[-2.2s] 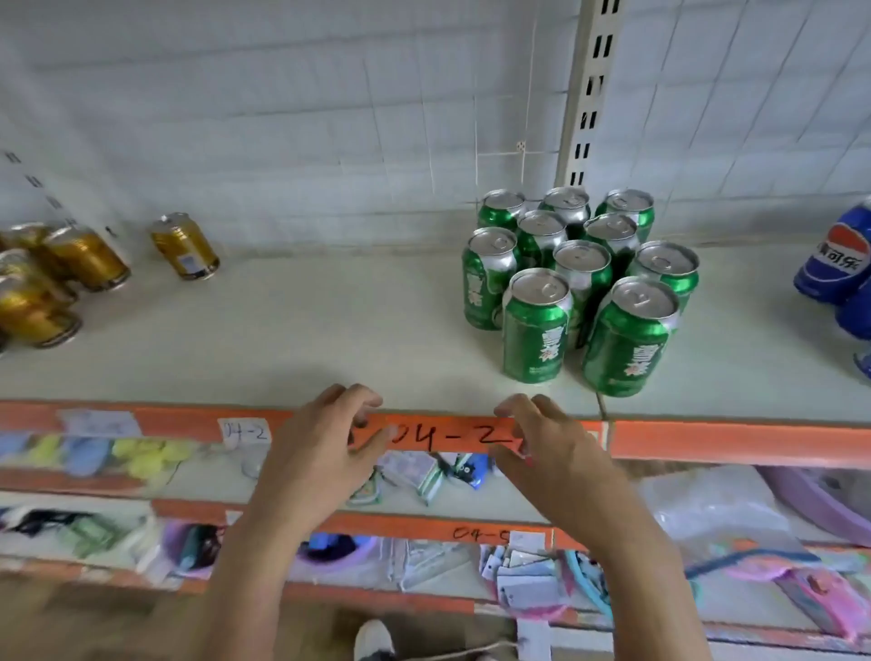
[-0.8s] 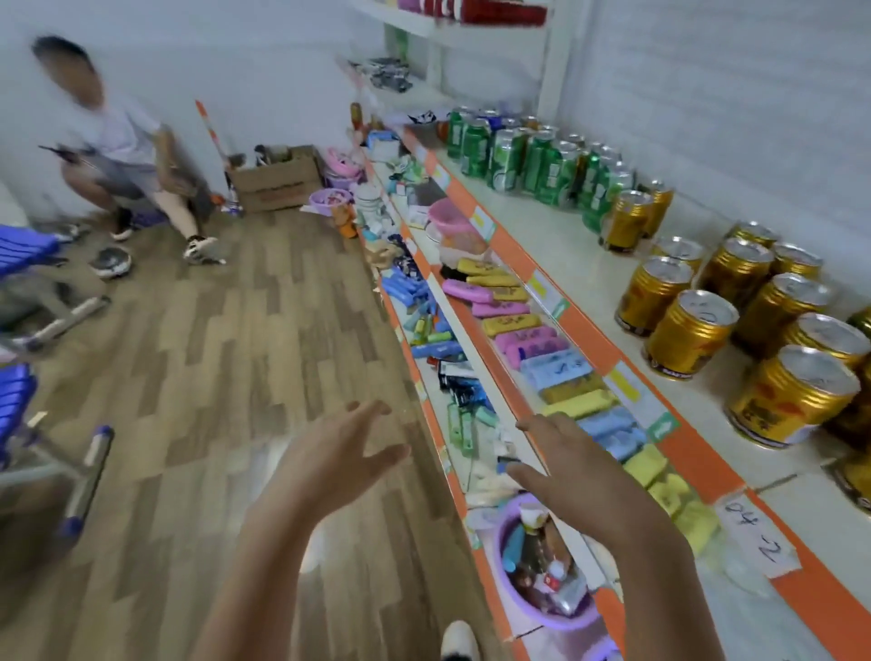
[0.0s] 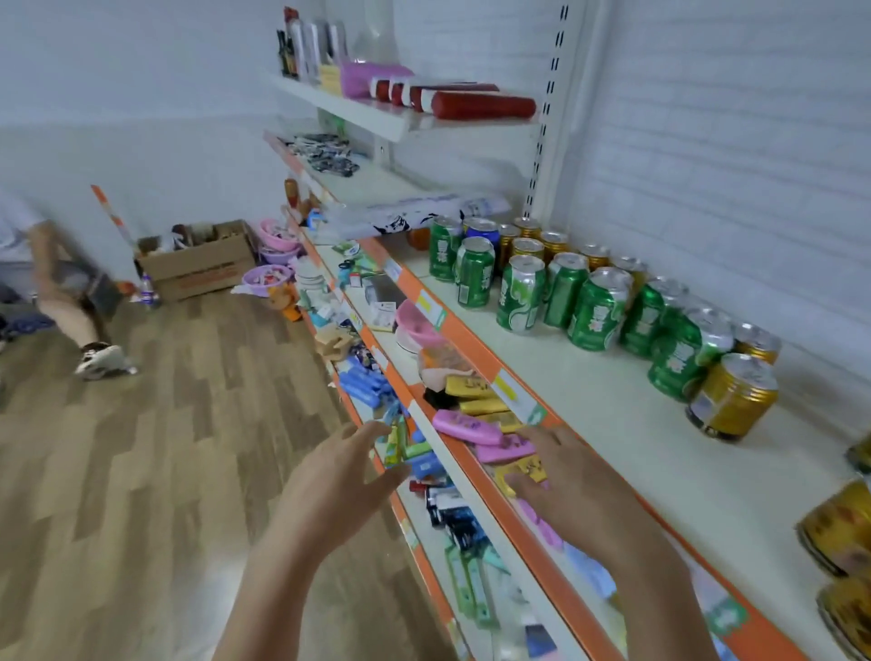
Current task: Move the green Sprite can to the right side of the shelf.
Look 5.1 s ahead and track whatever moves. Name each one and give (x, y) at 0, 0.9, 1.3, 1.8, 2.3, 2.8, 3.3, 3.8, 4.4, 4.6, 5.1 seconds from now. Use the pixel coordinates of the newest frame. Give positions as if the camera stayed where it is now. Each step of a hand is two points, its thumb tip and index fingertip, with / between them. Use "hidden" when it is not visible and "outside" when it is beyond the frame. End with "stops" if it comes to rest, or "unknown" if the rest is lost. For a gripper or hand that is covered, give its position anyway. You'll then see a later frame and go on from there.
green Sprite can: (520, 293) (520, 293) (532, 292) (530, 294) (641, 486) hidden hidden hidden hidden hidden hidden
green Sprite can: (599, 309) (599, 309) (594, 310) (563, 350) outside hidden hidden hidden hidden hidden hidden
left hand: (410, 455)/(394, 415) (515, 305)/(506, 265) (539, 306)/(532, 278) (534, 318)/(539, 284) (607, 532)/(689, 493) unknown
right hand: (501, 460)/(508, 418) (571, 311)/(621, 308) (565, 301)/(613, 293) (536, 339)/(579, 332) outside unknown

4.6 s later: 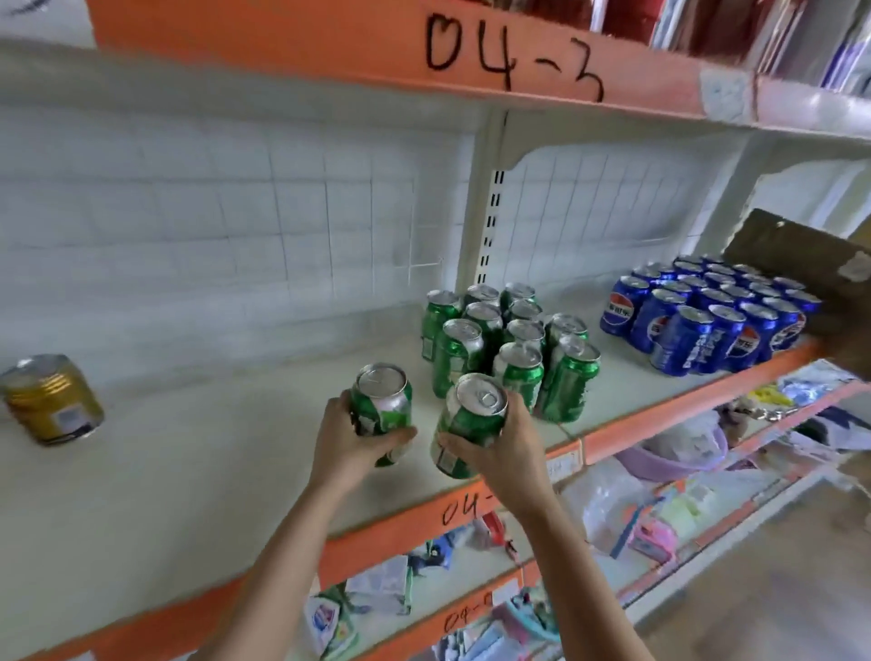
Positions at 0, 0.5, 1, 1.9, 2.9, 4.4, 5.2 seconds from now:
green Sprite can: (382, 409) (397, 352) (403, 340) stops
green Sprite can: (471, 424) (460, 406) (465, 400) stops
left hand: (421, 438)/(386, 404) (430, 373)/(393, 342) (381, 414)/(370, 394) unknown
right hand: (437, 443)/(476, 396) (439, 434)/(470, 399) (472, 454)/(474, 436) outside unknown

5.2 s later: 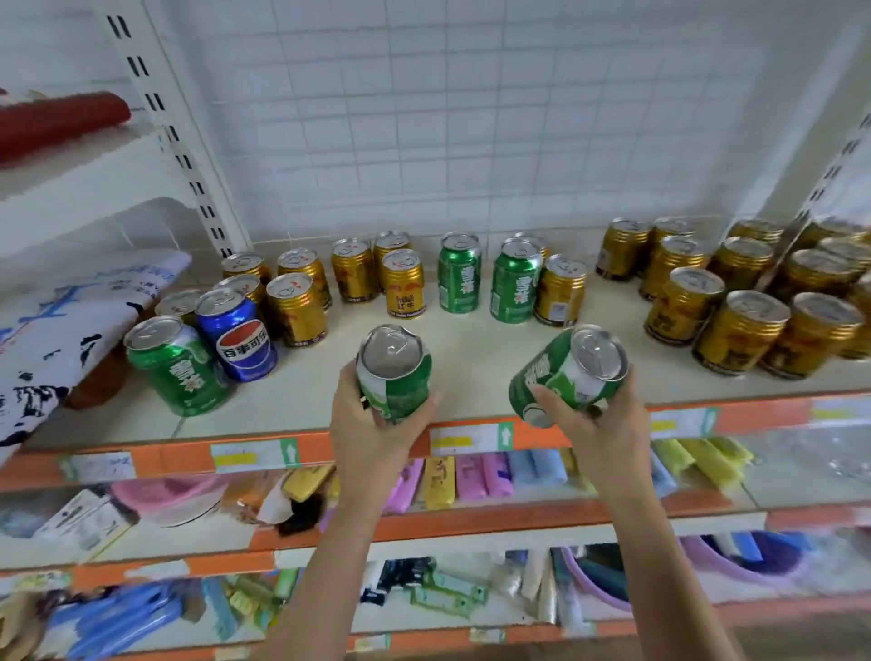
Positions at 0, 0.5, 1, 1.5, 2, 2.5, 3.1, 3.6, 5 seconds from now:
green Sprite can: (393, 372) outside outside outside outside outside outside stops
green Sprite can: (569, 375) outside outside outside outside outside outside outside hidden
left hand: (440, 398)/(393, 358) outside outside outside outside outside outside outside outside
right hand: (532, 395)/(580, 357) outside outside outside outside outside outside outside (577, 585)/(510, 540)

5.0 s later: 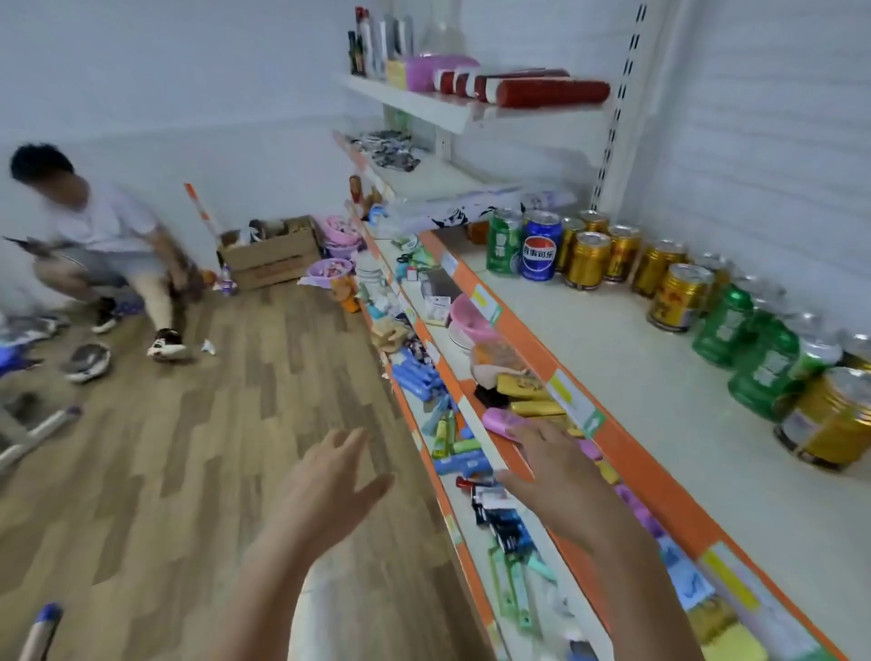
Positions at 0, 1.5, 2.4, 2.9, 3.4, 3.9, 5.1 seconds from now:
green Sprite can: (505, 243) (520, 235) (762, 404) (758, 409) (763, 435) hidden hidden
green Sprite can: (729, 322) (729, 322) (738, 312) (711, 328) (677, 343) outside hidden
left hand: (397, 462)/(378, 418) (540, 286)/(539, 254) (739, 341)/(729, 301) (711, 360)/(713, 317) (679, 385)/(689, 332) outside unknown
right hand: (492, 459)/(500, 415) (558, 307)/(591, 288) (713, 425)/(801, 441) (713, 426)/(795, 452) (709, 441)/(813, 472) unknown

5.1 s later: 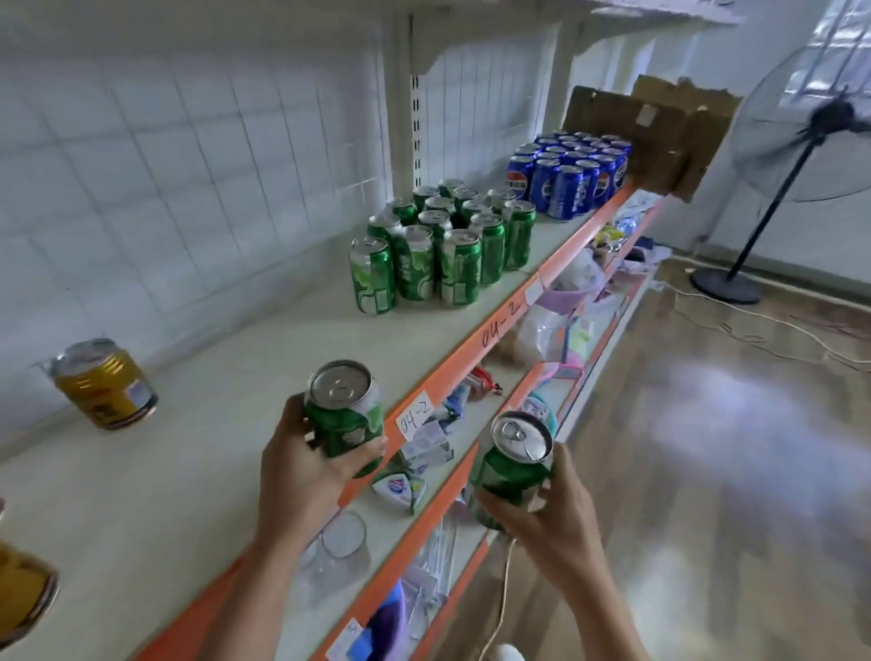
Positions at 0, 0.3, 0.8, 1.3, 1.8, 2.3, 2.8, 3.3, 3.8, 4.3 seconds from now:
green Sprite can: (510, 467) (503, 346) (460, 290) stops
green Sprite can: (343, 413) (396, 340) (408, 285) stops
left hand: (385, 446)/(339, 403) (424, 362)/(383, 334) (435, 303)/(394, 286) (390, 318)/(378, 302) (379, 482)/(359, 462) outside unknown
right hand: (476, 503)/(513, 458) (481, 376)/(501, 333) (446, 310)/(467, 280) (469, 304)/(476, 294) (444, 423)/(428, 412) (314, 608)/(281, 583) outside unknown

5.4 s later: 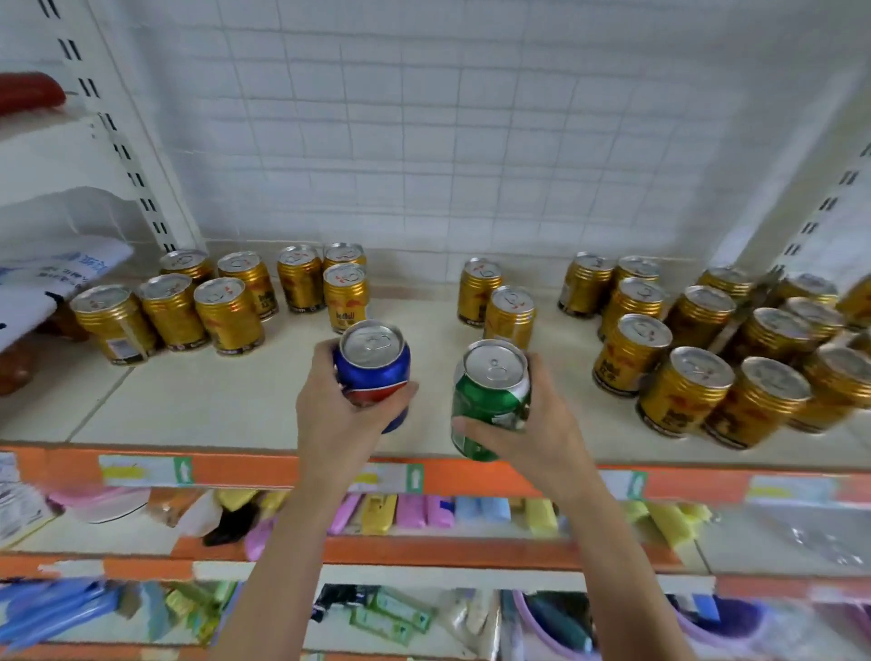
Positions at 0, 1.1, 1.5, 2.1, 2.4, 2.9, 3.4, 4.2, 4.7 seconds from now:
green Sprite can: (490, 398) outside outside outside outside outside outside outside outside
blue Pepsi can: (373, 375) outside outside outside outside outside outside outside outside
left hand: (417, 388)/(362, 336) outside outside outside outside outside outside outside outside
right hand: (455, 423)/(494, 356) outside outside outside outside outside outside outside outside

